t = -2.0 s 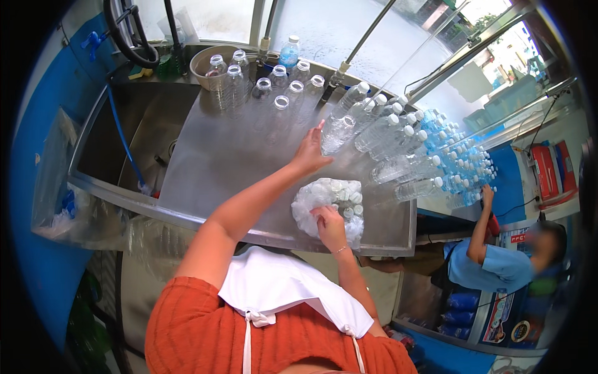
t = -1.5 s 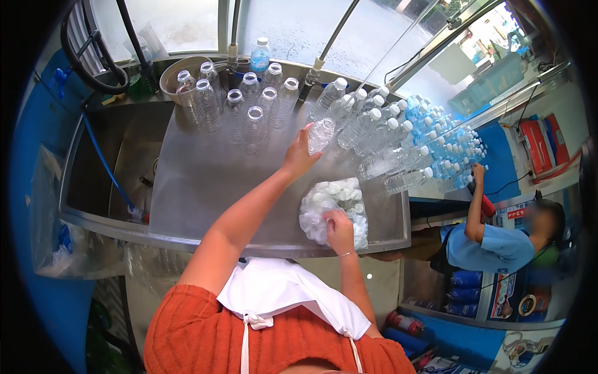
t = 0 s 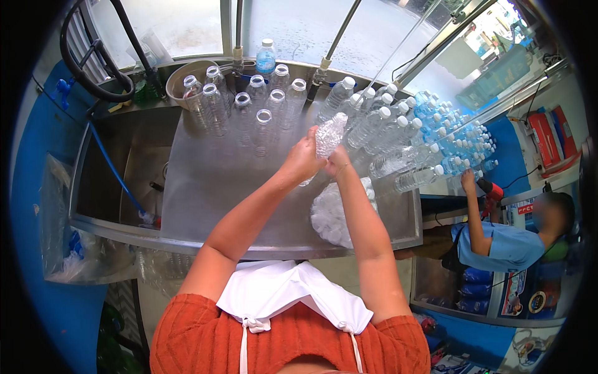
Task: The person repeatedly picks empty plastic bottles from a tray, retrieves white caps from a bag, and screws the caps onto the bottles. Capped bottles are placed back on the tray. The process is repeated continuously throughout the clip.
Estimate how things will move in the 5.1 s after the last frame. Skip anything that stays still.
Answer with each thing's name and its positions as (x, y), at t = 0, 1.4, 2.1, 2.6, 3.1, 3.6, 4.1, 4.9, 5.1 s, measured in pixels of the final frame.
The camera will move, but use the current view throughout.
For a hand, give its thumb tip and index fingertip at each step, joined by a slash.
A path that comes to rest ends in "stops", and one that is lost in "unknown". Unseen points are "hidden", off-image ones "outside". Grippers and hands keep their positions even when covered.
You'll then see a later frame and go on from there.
clear plastic bottle: (330, 136) (244, 158) (264, 137) stops
clear plastic bottle: (263, 132) (267, 130) (330, 130) (315, 152) (317, 168) (325, 140) stops
clear plastic bottle: (243, 117) (243, 117) (243, 117) (239, 116) (225, 159) (281, 178) (303, 187) (412, 164) (396, 165)
clear plastic bottle: (392, 163) (392, 163) (392, 163) (392, 163) (392, 163) (392, 164) (392, 165) (353, 144) (353, 144)
white bottle cap: hidden (242, 145) (266, 119) stops
left hand: (324, 160)/(313, 125) (257, 170)/(231, 148) (258, 150)/(236, 127) (250, 125)/(229, 102) (228, 165)/(201, 137) (282, 185)/(268, 153) (298, 195)/(289, 162) (355, 204)/(363, 195) (346, 213)/(350, 211)
right hand: (321, 136)/(314, 132) (264, 136)/(278, 111) (328, 133)/(352, 113) (340, 127)/(339, 121) (341, 141)/(340, 134) (367, 153)/(404, 146) (391, 156)/(413, 158) (397, 157)/(417, 145) (388, 162)/(408, 151)

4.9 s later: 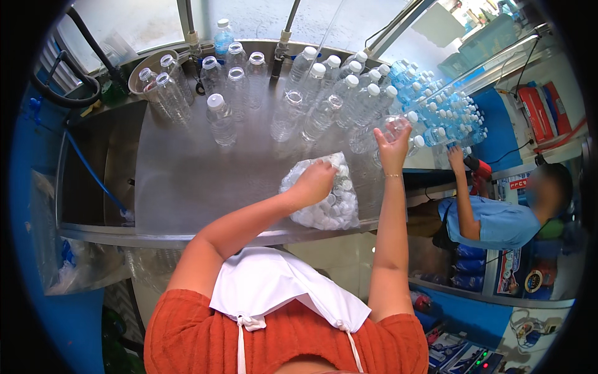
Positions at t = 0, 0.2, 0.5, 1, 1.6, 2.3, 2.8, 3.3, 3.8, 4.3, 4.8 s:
clear plastic bottle: (387, 136) (370, 138) (369, 133) (361, 155) (378, 184) (369, 138) stops
clear plastic bottle: (321, 118) (321, 118) (321, 118) (321, 118) (321, 118) (326, 118) (329, 119) (301, 177) (296, 184) (298, 208) (400, 173)
white bottle cap: hidden hidden hidden (336, 150) (362, 144) hidden hidden (328, 133) (331, 152) (334, 172) (388, 167)
left hand: (328, 183)/(337, 172) (321, 192)/(325, 189) (330, 178)/(332, 175) (336, 149)/(337, 148) (359, 137)/(364, 139) (336, 112)/(345, 96) (325, 157)/(316, 117) (314, 193)/(306, 158) (276, 207)/(275, 172) (300, 232)/(313, 193) (233, 131)/(197, 110)
right hand: (371, 129)/(394, 116) (362, 135)/(384, 123) (371, 130)/(386, 117) (378, 126)/(382, 125) (397, 150)/(398, 149) (376, 129)/(401, 124) (333, 112)/(337, 96) (339, 132)/(328, 123) (308, 145)/(314, 157) (331, 159)/(331, 162) (426, 156)/(429, 162)

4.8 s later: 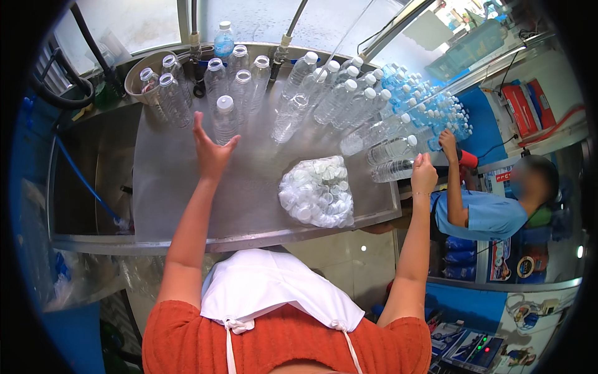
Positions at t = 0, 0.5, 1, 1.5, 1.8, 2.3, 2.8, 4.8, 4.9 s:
clear plastic bottle: (224, 121) (282, 168) (280, 225) (322, 208) (365, 220) (401, 190) hidden hidden hidden
clear plastic bottle: hidden hidden hidden hidden hidden hidden hidden (162, 295) (134, 285)
clear plastic bottle: hidden hidden hidden hidden hidden hidden hidden (172, 308) (155, 304)
clear plastic bottle: hidden hidden hidden hidden hidden hidden hidden (177, 286) (167, 271)
white bottle cap: (224, 102) (298, 146) (333, 177) (355, 187) hidden hidden hidden hidden hidden
white bottle cap: (387, 164) (417, 161) (417, 161) (417, 161) (417, 161) (417, 161) hidden hidden hidden
left hand: (235, 133)/(200, 112) (278, 195)/(267, 164) (265, 226)/(307, 232) (321, 229)/(315, 199) (358, 238)/(358, 204) (265, 243)/(268, 232) (199, 294)/(199, 291) (172, 319)/(168, 304) (161, 327)/(149, 306)
right hand: (418, 153)/(421, 159) (312, 155)/(305, 134) (343, 170)/(322, 167) (355, 167)/(347, 178) (396, 192)/(396, 197) (420, 176)/(428, 177) (224, 276)/(217, 269) (186, 308)/(169, 298) (180, 312)/(164, 281)

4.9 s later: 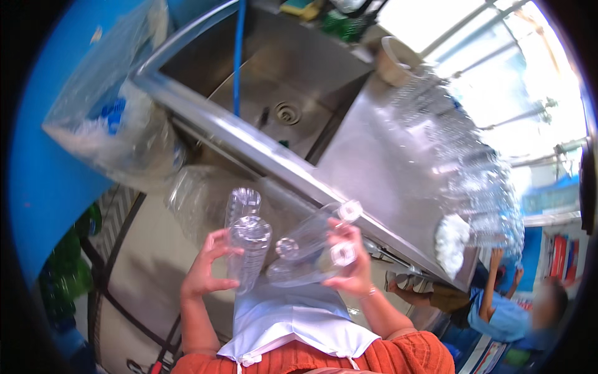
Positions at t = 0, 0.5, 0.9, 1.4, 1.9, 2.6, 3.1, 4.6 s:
clear plastic bottle: (477, 181) (477, 181) (477, 181) (477, 181) (478, 180) (479, 181) (483, 178) (454, 148)
clear plastic bottle: (242, 213) (373, 130) (365, 149) stops
clear plastic bottle: (249, 252) (388, 154) (392, 170) stops
clear plastic bottle: (316, 229) (391, 184) (388, 175) (388, 175) (388, 175) (388, 175) (388, 175) hidden
clear plastic bottle: (308, 266) (419, 201) (440, 189) (440, 189) (440, 189) (440, 189) (440, 189) (483, 183)
plastic bag of white caps: (452, 243) (452, 243) (438, 238) (438, 236) (433, 241) (426, 243) stops
left hand: (239, 284)/(238, 249) (378, 174)/(365, 150) (436, 210)/(434, 193) (435, 245)/(439, 221) (458, 194)/(463, 167) (462, 195)/(464, 171) (466, 192)/(466, 168) (427, 164)/(428, 140)
right hand: (321, 284)/(328, 239) (427, 181)/(431, 171) (449, 243)/(447, 242) (441, 244)/(448, 238) (456, 249)/(459, 242) (455, 192)/(454, 187) (471, 181)/(467, 172) (469, 177)/(483, 174)

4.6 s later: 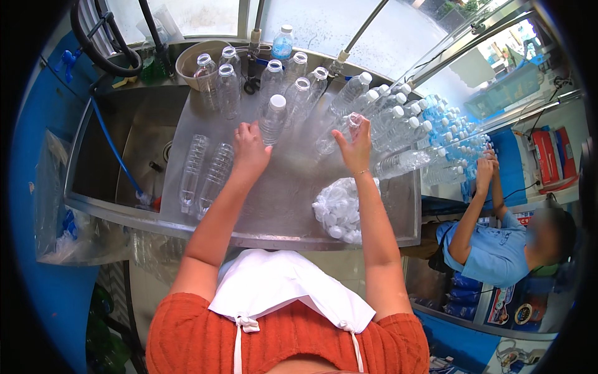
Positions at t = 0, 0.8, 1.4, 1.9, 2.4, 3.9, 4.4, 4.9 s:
clear plastic bottle: (402, 164) (402, 164) (402, 164) (402, 164) (401, 156) (381, 145) stops
clear plastic bottle: hidden (253, 178) (278, 175) (402, 195) (417, 187) (397, 180) (416, 199) (415, 167)
clear plastic bottle: (336, 135) (335, 151) (339, 135) stops
white bottle cap: hidden hidden hidden hidden hidden (357, 186) (389, 166) (390, 152)
left hand: (270, 145)/(255, 123) (262, 186)/(256, 159) (286, 173)/(282, 135) (382, 176)/(386, 147) (387, 170)/(390, 142) (357, 186)/(357, 183) (388, 162)/(391, 165) (397, 158)/(405, 150)
right hand: (333, 131)/(355, 116) (348, 130)/(334, 131) (334, 131)/(356, 112) (401, 184)/(415, 174) (412, 178)/(430, 173) (411, 154)/(400, 153) (418, 171)/(406, 171) (404, 158)/(418, 153)

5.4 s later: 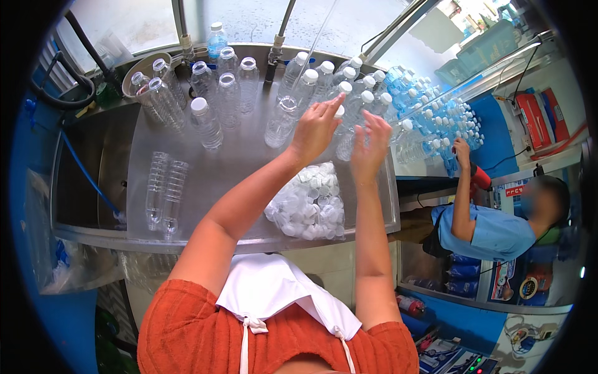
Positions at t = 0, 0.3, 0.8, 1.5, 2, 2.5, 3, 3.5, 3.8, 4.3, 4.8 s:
clear plastic bottle: (206, 122) (206, 122) (206, 122) (206, 122) (206, 122) (209, 118) (270, 192) (268, 218) (269, 230) (297, 217) (394, 184)
clear plastic bottle: (326, 128) (325, 130) (310, 182) (286, 231) (330, 205) (390, 158) stops
white bottle cap: (199, 105) (199, 105) (199, 105) (199, 105) (199, 105) (206, 100) (285, 150) (304, 173) (316, 187) (333, 184) hidden
white bottle cap: (338, 110) (334, 114) (344, 142) (339, 196) (370, 177) (394, 161) (413, 149) stops
left hand: (336, 125)/(340, 97) (328, 157)/(314, 117) (319, 207)/(322, 186) (282, 245)/(310, 235) (297, 207)/(289, 165) (227, 132)/(198, 117) (274, 218)/(278, 187) (267, 237)/(285, 215) (258, 241)/(301, 237) (299, 237)/(294, 205) (250, 198)/(250, 174)
right hand: (354, 126)/(369, 113) (334, 120)/(338, 103) (356, 145)/(348, 131) (349, 183)/(340, 179) (369, 174)/(375, 179) (411, 137)/(420, 140) (306, 149)/(283, 134) (306, 160)/(309, 166) (330, 182)/(321, 179) (333, 169)/(334, 176) (416, 167)/(422, 173)

